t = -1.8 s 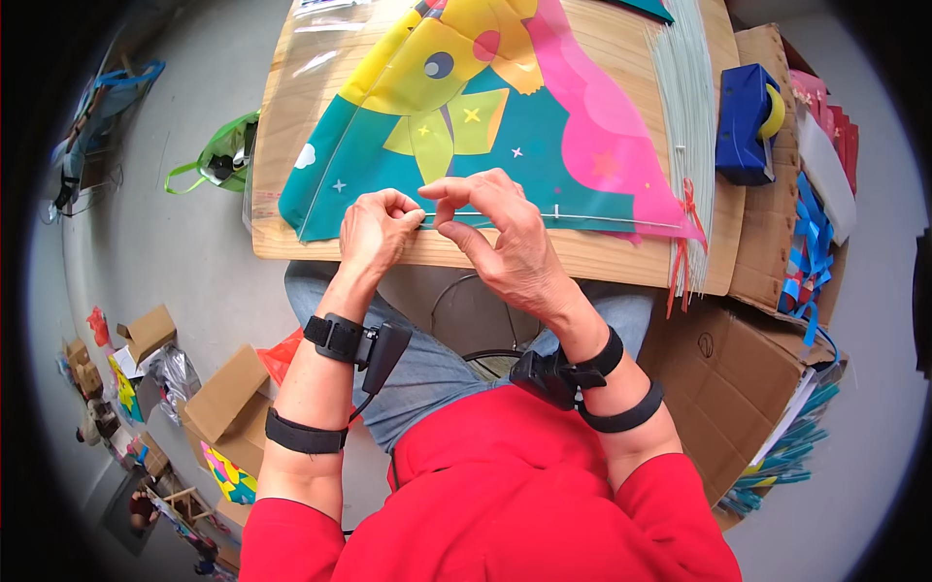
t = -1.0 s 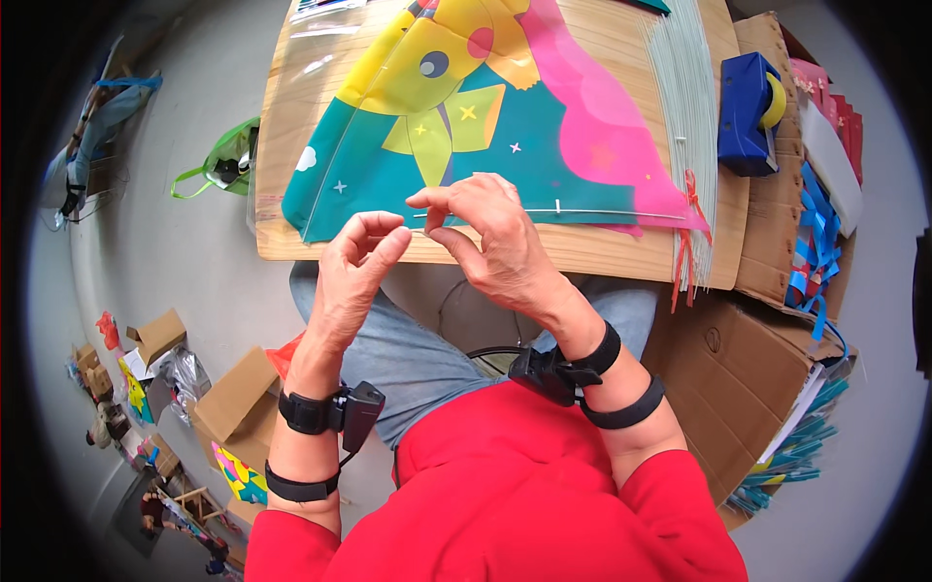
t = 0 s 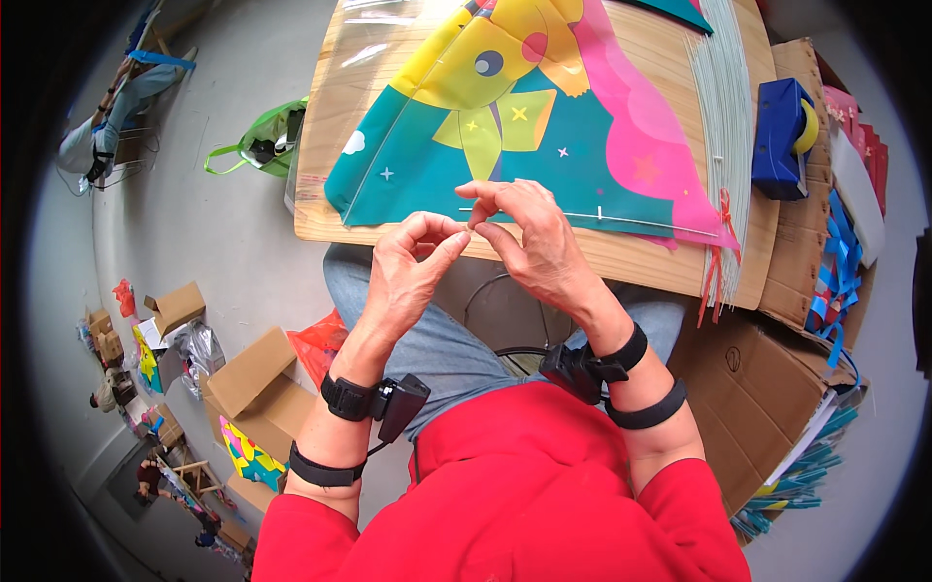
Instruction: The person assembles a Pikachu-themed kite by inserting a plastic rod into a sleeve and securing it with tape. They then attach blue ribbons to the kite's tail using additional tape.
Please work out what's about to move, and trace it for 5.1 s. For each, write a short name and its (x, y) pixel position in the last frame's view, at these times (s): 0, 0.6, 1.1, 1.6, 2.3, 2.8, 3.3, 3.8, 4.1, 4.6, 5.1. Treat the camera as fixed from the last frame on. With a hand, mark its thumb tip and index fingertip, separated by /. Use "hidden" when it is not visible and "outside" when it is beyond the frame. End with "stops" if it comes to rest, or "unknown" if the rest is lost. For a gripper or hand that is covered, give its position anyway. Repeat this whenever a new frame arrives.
clear plastic tape strip: (470, 228) (469, 216) (464, 215) (456, 216) (451, 214) stops
left hand: (462, 236)/(461, 233) (453, 215)/(451, 219) (440, 217)/(435, 228) (436, 220)/(431, 228) (436, 212)/(431, 216) stops
right hand: (484, 227)/(468, 194) (700, 226)/(707, 217) (707, 236)/(710, 228) (707, 238)/(703, 232) (709, 236)/(715, 230) (717, 242)/(720, 231) (635, 242)/(639, 233) (708, 237)/(713, 232) (705, 239)/(710, 233) (698, 241)/(700, 232) (546, 286)/(541, 264)

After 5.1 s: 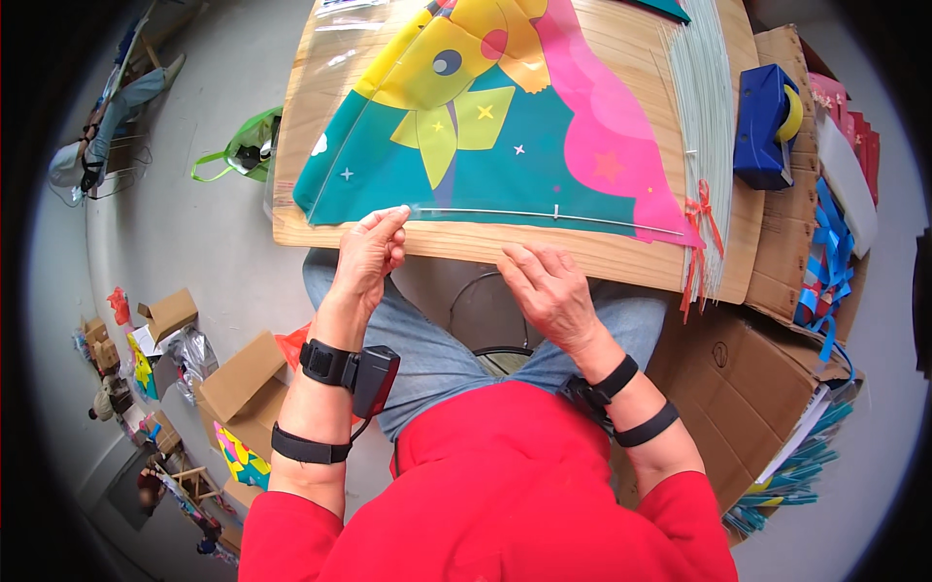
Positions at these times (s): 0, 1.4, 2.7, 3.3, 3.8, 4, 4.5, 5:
clear plastic tape strip: (419, 210) (439, 205) (488, 200) (430, 210) (408, 213) stops
left hand: (406, 207)/(402, 215) (426, 200)/(426, 207) (464, 195)/(473, 201) (412, 208)/(415, 214) (392, 212)/(392, 222) (401, 216)/(402, 226) (397, 209)/(394, 217) (397, 210)/(396, 216)
right hand: (514, 284)/(508, 262) (410, 293)/(439, 258) (405, 288)/(438, 252) (411, 287)/(446, 260) (413, 286)/(447, 257) (414, 287)/(448, 258) (419, 282)/(454, 260) (422, 282)/(453, 260)

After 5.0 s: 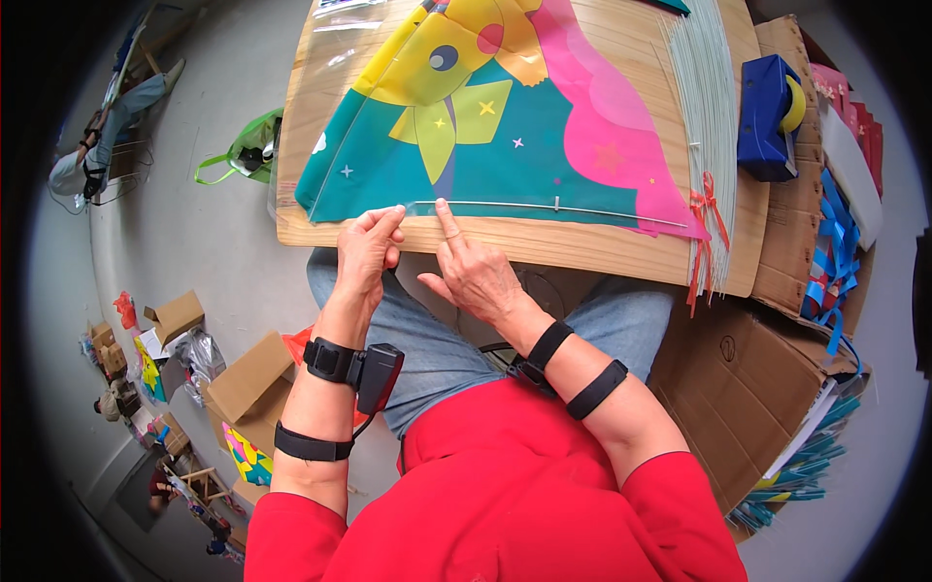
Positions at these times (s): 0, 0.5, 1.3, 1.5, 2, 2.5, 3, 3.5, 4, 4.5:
left hand: (400, 207)/(399, 213) (402, 208)/(400, 213) (410, 207)/(410, 209) (405, 203)/(408, 201) (399, 198)/(407, 196) (399, 201)/(406, 197) (394, 202)/(401, 200) (388, 200)/(393, 201) stops
right hand: (426, 278)/(457, 257) (432, 278)/(456, 257) (435, 281)/(457, 259) (435, 280)/(457, 260) (438, 286)/(458, 268) (643, 248)/(656, 224) (629, 249)/(657, 226) stops

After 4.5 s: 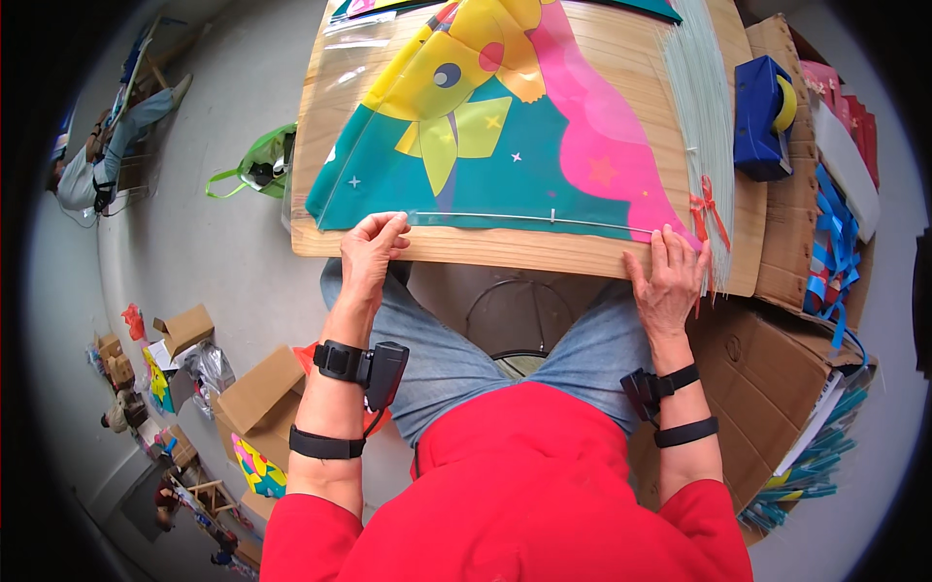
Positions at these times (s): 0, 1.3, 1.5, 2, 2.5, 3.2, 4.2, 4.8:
right hand: (629, 255)/(659, 230) (658, 245)/(671, 228) (676, 241)/(684, 228) (674, 229)/(678, 223) unknown

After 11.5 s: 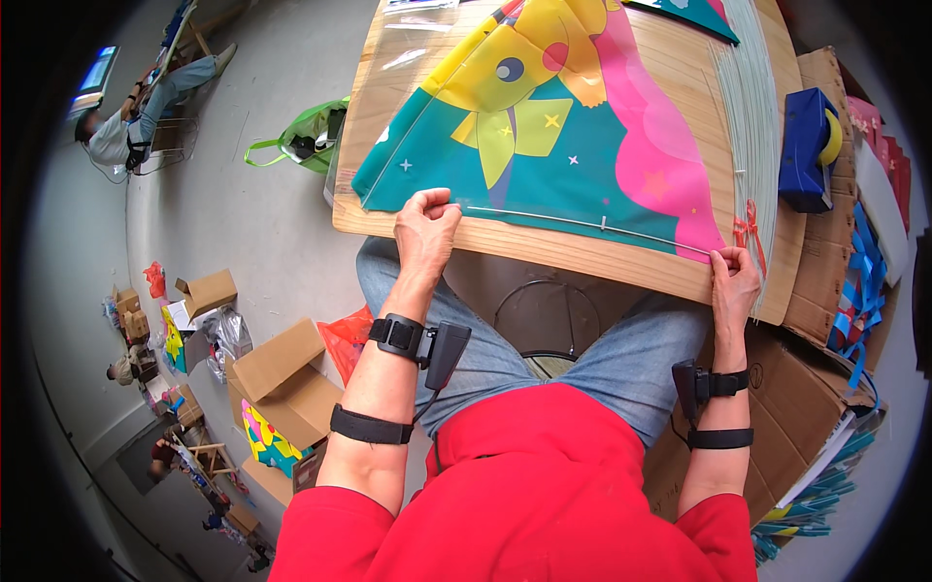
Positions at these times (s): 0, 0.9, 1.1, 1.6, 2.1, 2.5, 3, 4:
thin white plastic rod: (601, 226) (601, 227) (601, 227) (601, 226) (600, 226) (600, 225) (577, 225) (598, 238)
left hand: (460, 206)/(448, 196) (461, 200)/(456, 201) (461, 199)/(456, 200) (463, 200)/(455, 200) (462, 200)/(452, 201) (462, 210)/(453, 197) (454, 222)/(431, 177) (455, 240)/(428, 176)
right hand: (715, 252)/(720, 255) (715, 252)/(721, 255) (715, 252)/(721, 255) (714, 253)/(720, 255) (715, 252)/(721, 255) (719, 254)/(722, 254) (705, 264)/(712, 250) (676, 284)/(711, 249)

